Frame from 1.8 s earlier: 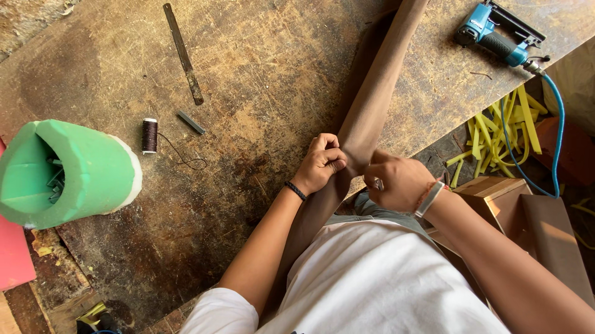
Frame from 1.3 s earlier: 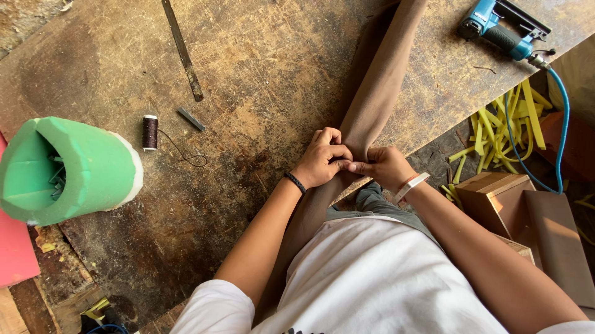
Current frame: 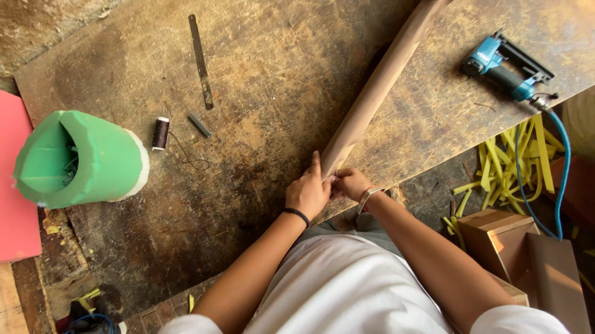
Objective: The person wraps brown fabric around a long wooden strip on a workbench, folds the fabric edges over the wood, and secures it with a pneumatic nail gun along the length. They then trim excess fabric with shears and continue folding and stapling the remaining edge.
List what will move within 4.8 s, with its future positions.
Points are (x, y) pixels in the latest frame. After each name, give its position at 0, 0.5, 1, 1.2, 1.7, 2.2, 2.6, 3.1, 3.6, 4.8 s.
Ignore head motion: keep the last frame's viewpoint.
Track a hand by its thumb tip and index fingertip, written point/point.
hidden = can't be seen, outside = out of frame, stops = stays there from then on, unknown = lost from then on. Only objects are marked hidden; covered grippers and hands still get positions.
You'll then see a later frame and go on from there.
long wooden strip wrapped in brown fabric: (338, 153) (348, 126) (343, 118) (337, 123) (334, 134) (335, 129) (351, 115) (381, 96) (381, 93) (257, 93)
blue pneumatic nail gun: (507, 70) (516, 54) (462, 85) (380, 162) (340, 179) (359, 163) (462, 82) (474, 93) stops
left hand: (332, 178)/(312, 151) (325, 169)/(307, 143) (320, 165)/(298, 145) (319, 166)/(298, 145) (294, 165)/(297, 145) (316, 171)/(295, 147) (323, 172)/(301, 153) (335, 180)/(323, 163) (272, 166)/(262, 153) (163, 316)/outside
right hand: (325, 177)/(323, 185) (465, 87)/(507, 48) (449, 107)/(465, 85) (377, 177)/(389, 164) (338, 190)/(347, 186) (355, 177)/(370, 170) (441, 101)/(451, 65) (424, 21)/(399, 25) outside (414, 24)/outside

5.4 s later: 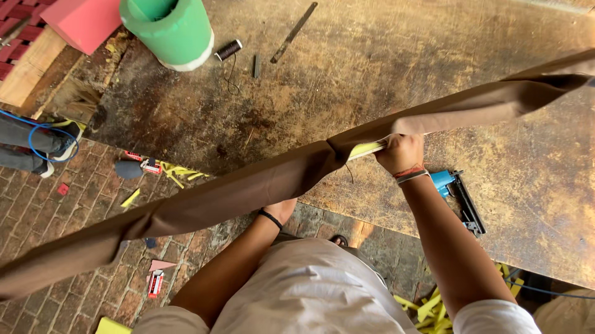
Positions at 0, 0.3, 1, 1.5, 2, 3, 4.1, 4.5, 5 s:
long wooden strip wrapped in brown fabric: (316, 162) (311, 171) (339, 148) (332, 150) (333, 150) (336, 158) (336, 143) stops
blue pneumatic nail gun: (456, 197) (456, 197) (456, 197) (456, 197) (456, 197) (456, 197) (456, 197) (444, 195) (353, 168)
left hand: (275, 168)/(288, 160) (318, 221)/(330, 219) (320, 160)/(334, 148) (320, 154)/(328, 145) (317, 154)/(322, 147) (300, 170)/(328, 146) (325, 151)/(330, 126) (320, 149)/(325, 124) (318, 151)/(326, 125)
right hand: (371, 141)/(383, 142) (362, 146)/(370, 140) (320, 162)/(328, 165) (352, 159)/(354, 165) (329, 164)/(332, 159) (328, 167)/(325, 181) (369, 165)/(376, 157) (418, 204)/(462, 187) (342, 180)/(345, 180)

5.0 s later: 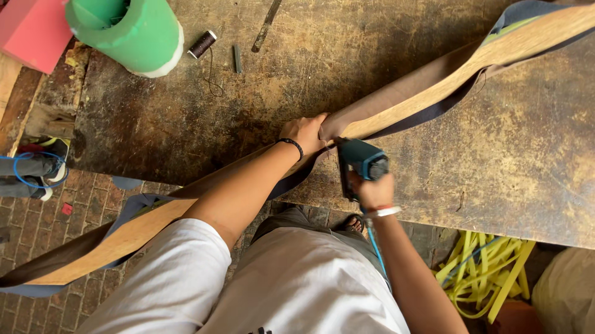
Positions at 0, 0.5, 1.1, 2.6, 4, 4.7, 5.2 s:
long wooden strip wrapped in brown fabric: (339, 127) (337, 128) (337, 140) (450, 130) (458, 149) (475, 146) (466, 152)
blue pneumatic nail gun: (363, 162) (340, 160) (380, 171) (425, 203) stops
left hand: (320, 144)/(325, 113) (322, 139)/(325, 115) (319, 152)/(323, 119) (411, 152)/(438, 111) (427, 152)/(456, 135) (457, 150)/(458, 148) (449, 159)/(451, 154)
right hand: (352, 174)/(354, 172) (329, 170)/(339, 170) (365, 176)/(381, 182) (476, 137)/(474, 138) (451, 170)/(457, 168) (515, 174)/(500, 181) (455, 156)/(445, 168)

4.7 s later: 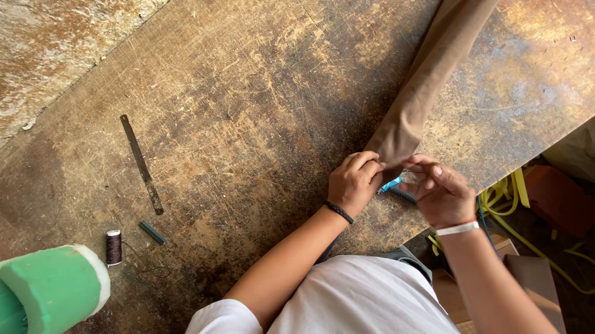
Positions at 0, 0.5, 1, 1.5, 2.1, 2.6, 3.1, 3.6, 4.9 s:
long wooden strip wrapped in brown fabric: (390, 156) (389, 153) (380, 166) (356, 160) (340, 175) (331, 178) (330, 181) (331, 183) (317, 194)
blue pneumatic nail gun: (398, 187) (398, 187) (398, 187) (398, 187) (398, 187) (387, 168) (371, 147) (369, 149) (423, 140)
left hand: (380, 169)/(379, 167) (381, 175)/(378, 172) (357, 193)/(368, 149) (337, 174)/(350, 133) (353, 144)/(332, 119) (345, 141)/(328, 123) (343, 143)/(331, 128) (330, 142)/(332, 134) (312, 224)/(294, 196)
right hand: (440, 170)/(434, 182) (384, 159)/(384, 172) (387, 163)/(390, 170) (364, 152)/(366, 160) (344, 142)/(344, 147) (392, 191)/(394, 160) (377, 167)/(384, 167) (374, 170)/(383, 172) (340, 171)/(322, 155)

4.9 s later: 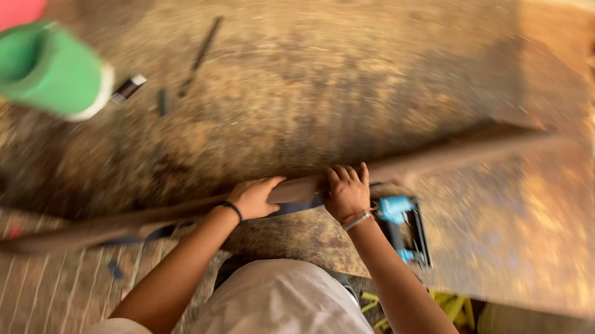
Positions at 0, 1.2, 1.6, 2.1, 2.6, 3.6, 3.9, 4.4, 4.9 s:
long wooden strip wrapped in brown fabric: (297, 190) (181, 209) (212, 199) (211, 194) (201, 194) (268, 179) (305, 165) (285, 189) (264, 192)
left hand: (274, 208)/(280, 179) (136, 245)/(131, 221) (195, 226)/(194, 204) (155, 249)/(132, 210) (147, 238)/(128, 205) (180, 223)/(191, 196) (209, 219)/(221, 193) (212, 239)/(232, 200) (209, 236)/(231, 202)
right hand: (327, 188)/(326, 167) (228, 210)/(218, 182) (208, 211)/(195, 190) (225, 200)/(205, 181) (230, 202)/(207, 177) (299, 170)/(292, 159) (249, 206)/(242, 192) (225, 236)/(226, 229) (230, 230)/(232, 243)

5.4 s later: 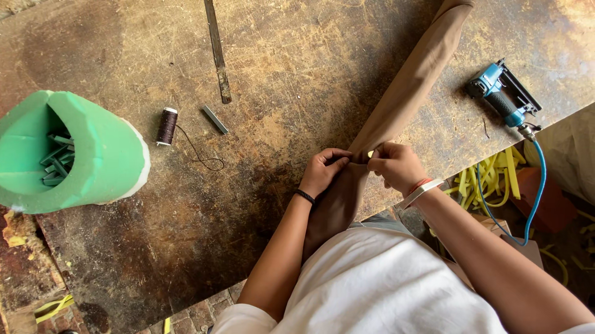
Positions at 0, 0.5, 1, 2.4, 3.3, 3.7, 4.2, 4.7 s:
long wooden strip wrapped in brown fabric: (390, 116) (386, 120) (387, 121) (387, 121) (372, 99) (372, 98) (372, 99) (367, 103)
blue pneumatic nail gun: (504, 95) (504, 95) (504, 95) (504, 95) (504, 95) (509, 83) (369, 165) (359, 167)
left hand: (347, 161)/(349, 156) (353, 166)/(357, 159) (362, 168)/(361, 162) (382, 140)/(379, 104) (327, 164)/(310, 140) (327, 162)/(309, 140) (330, 156)/(310, 137) (319, 156)/(309, 142)
right hand: (370, 165)/(374, 165) (372, 168)/(379, 168) (373, 175)/(383, 185) (371, 179)/(373, 192) (353, 165)/(346, 162) (467, 112)/(501, 82) (361, 192)/(365, 184) (356, 191)/(364, 187)

